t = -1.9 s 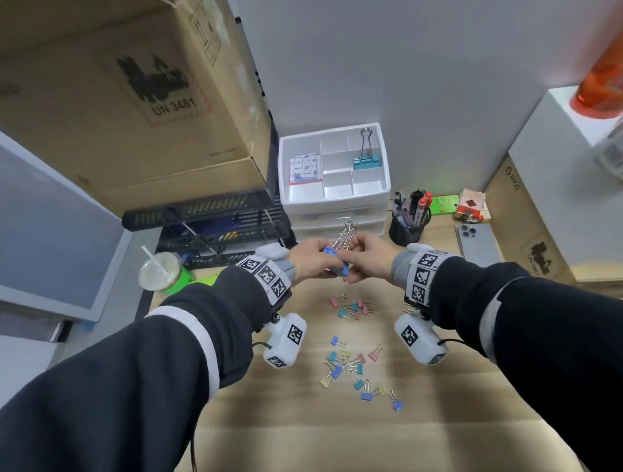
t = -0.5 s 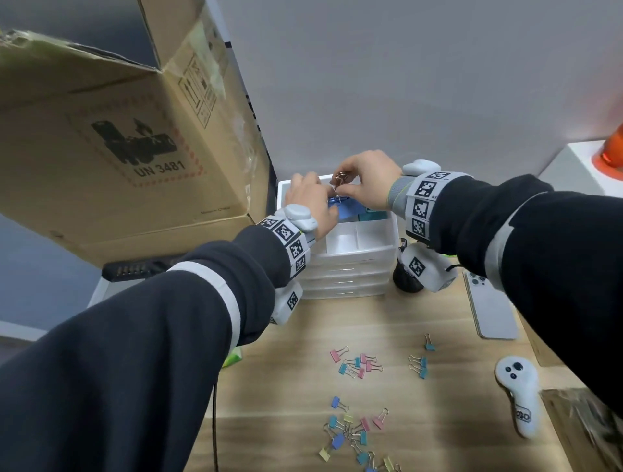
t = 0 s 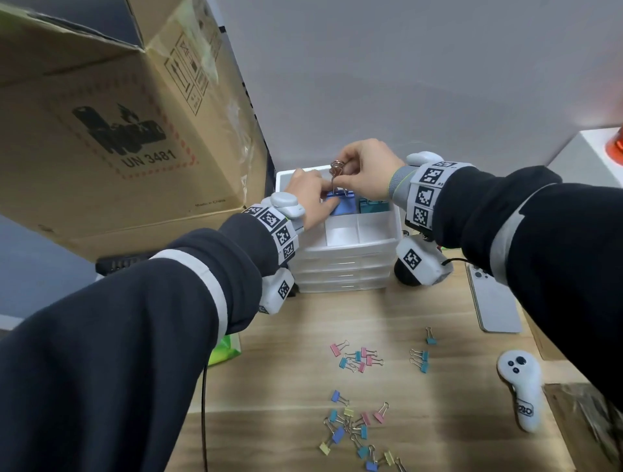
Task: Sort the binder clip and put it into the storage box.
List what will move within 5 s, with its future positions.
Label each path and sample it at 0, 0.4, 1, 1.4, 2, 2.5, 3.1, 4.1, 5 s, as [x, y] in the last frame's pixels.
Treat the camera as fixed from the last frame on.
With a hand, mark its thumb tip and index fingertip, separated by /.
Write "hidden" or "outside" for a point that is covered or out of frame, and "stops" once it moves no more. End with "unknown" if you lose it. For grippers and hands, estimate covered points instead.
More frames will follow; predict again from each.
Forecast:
small teal binder clips: [422, 360] [422, 360] [422, 360] [422, 360] [422, 360] [422, 360] hidden hidden [440, 388]
left hand: [336, 197]/[338, 201] [337, 203]/[332, 200] [322, 223]/[315, 209] [305, 279]/[308, 276] [317, 411]/[318, 408] [331, 419]/[339, 409] [328, 404]/[335, 396] [357, 458]/[362, 441] [354, 403]/[347, 407]
right hand: [331, 183]/[335, 176] [341, 193]/[339, 188] [345, 208]/[343, 183] [409, 233]/[401, 225] [430, 336]/[438, 333] [437, 343]/[436, 348] [424, 362]/[427, 361] [423, 368]/[444, 385] [441, 379]/[429, 377]

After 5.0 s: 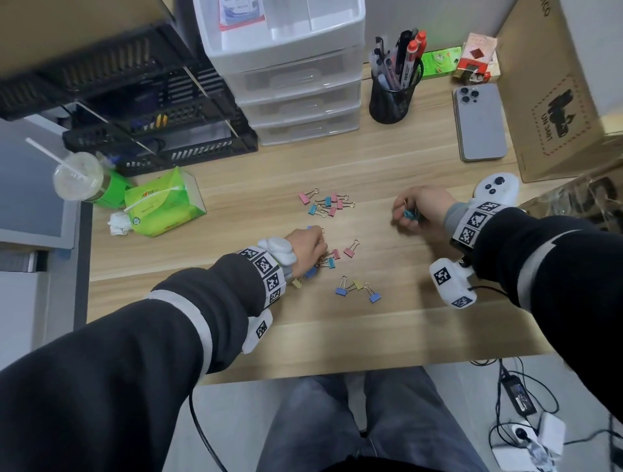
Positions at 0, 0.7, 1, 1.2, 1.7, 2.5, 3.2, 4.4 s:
small teal binder clips: [410, 214] hidden hidden hidden hidden [377, 159] [322, 167] [366, 62]
left hand: [324, 242]/[317, 247] [330, 257]/[321, 259] [300, 220]/[293, 236] [298, 217]/[284, 227] [309, 205]/[300, 212] [311, 214]/[312, 205] [327, 172]/[324, 160] [239, 86]/[238, 77]
right hand: [412, 208]/[399, 207] [396, 195]/[407, 201] [358, 202]/[362, 199] [329, 203]/[332, 191] [324, 208]/[326, 204] [380, 158]/[371, 154] [319, 158]/[309, 161] [353, 39]/[355, 59]

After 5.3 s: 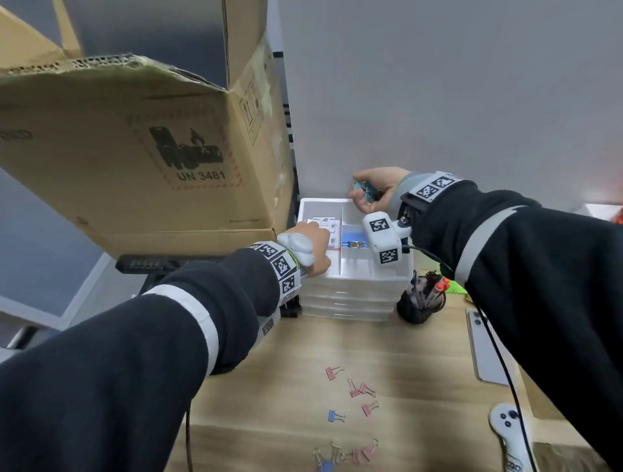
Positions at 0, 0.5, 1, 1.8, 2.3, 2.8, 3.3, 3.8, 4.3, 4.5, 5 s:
small teal binder clips: [366, 191] [363, 208] [355, 222] stops
small pink binder clips: [361, 390] [361, 390] [361, 390] [361, 390] [361, 390] [361, 390] [361, 390] [362, 391] [357, 392] [355, 393] [373, 385]
left hand: [317, 258]/[313, 255] [317, 257]/[316, 257] [319, 259]/[315, 258] [322, 418]/[318, 409] [361, 465]/[359, 453] [334, 388]/[340, 378] [337, 373]/[329, 362] [324, 377]/[325, 373] [357, 373]/[345, 379] [346, 385]/[356, 378] [359, 391]/[358, 387]
right hand: [351, 181]/[354, 189] [346, 206]/[348, 214] [357, 191]/[358, 188] [376, 430]/[366, 422] [397, 440]/[391, 436] [372, 421]/[362, 403] [382, 384]/[384, 397] [366, 394]/[367, 382] [382, 391]/[382, 386] [394, 387]/[387, 393] [393, 388]/[393, 390]

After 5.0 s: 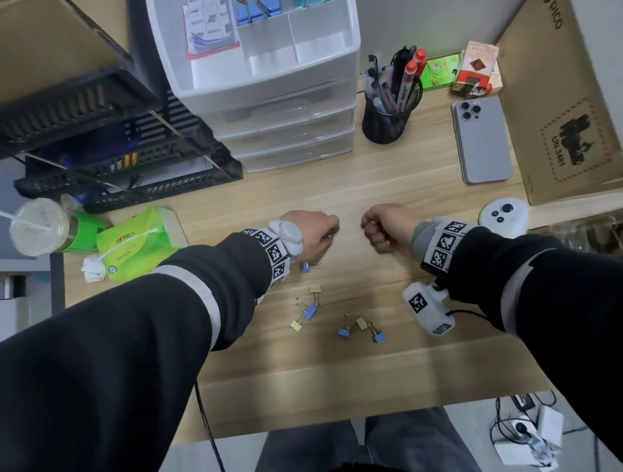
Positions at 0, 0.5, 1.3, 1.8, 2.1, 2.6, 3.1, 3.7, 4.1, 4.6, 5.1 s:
small pink binder clips: [340, 223] [358, 203] [352, 166] outside outside outside outside outside hidden hidden hidden
left hand: [331, 235]/[330, 232] [353, 216]/[349, 210] [279, 125]/[277, 108] [188, 33]/[180, 20] [194, 18]/[186, 6] [200, 21]/[189, 8] [196, 25]/[191, 13] [221, 150]/[220, 152] [265, 266]/[270, 254] [296, 316]/[304, 307] [311, 313]/[312, 306]
right hand: [369, 221]/[368, 223] [343, 202]/[330, 200] [344, 137]/[338, 145] outside outside outside outside outside [371, 252]/[383, 251] [368, 357]/[388, 340] [368, 314]/[370, 317]

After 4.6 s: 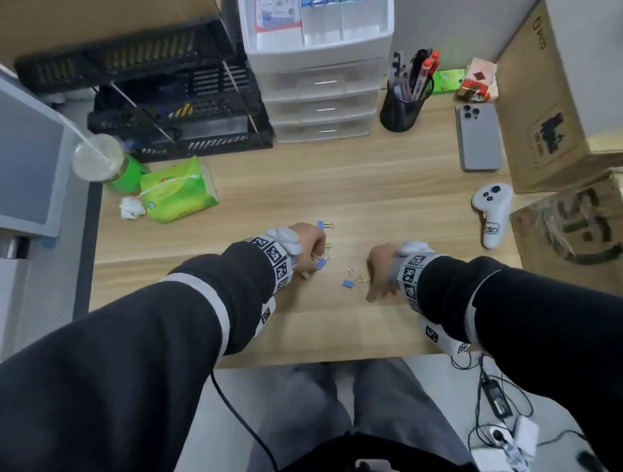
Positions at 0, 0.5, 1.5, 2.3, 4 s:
small blue binder clips: [320, 264] [323, 263] [321, 230] [351, 190] [317, 39]
left hand: [309, 266]/[316, 259] [321, 267]/[323, 261] [318, 238]/[320, 226] [348, 195]/[354, 183] [277, 95]/[277, 85]
right hand: [369, 302]/[387, 292] [372, 270]/[373, 272] [359, 230]/[363, 236] [344, 179]/[332, 178] [322, 21]/[321, 15]

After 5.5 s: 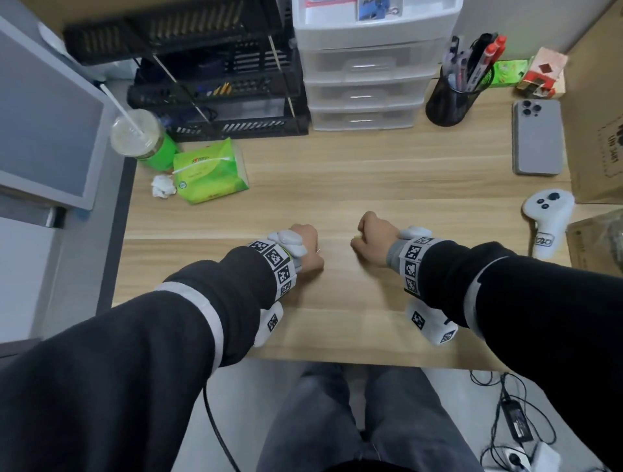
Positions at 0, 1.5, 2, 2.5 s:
small yellow binder clips: hidden [410, 111] [412, 57] outside
left hand: [313, 258]/[310, 256] [356, 82]/[346, 78] [337, 2]/outside [335, 10]/outside
right hand: [353, 239]/[364, 233] [402, 99]/[402, 98] unknown

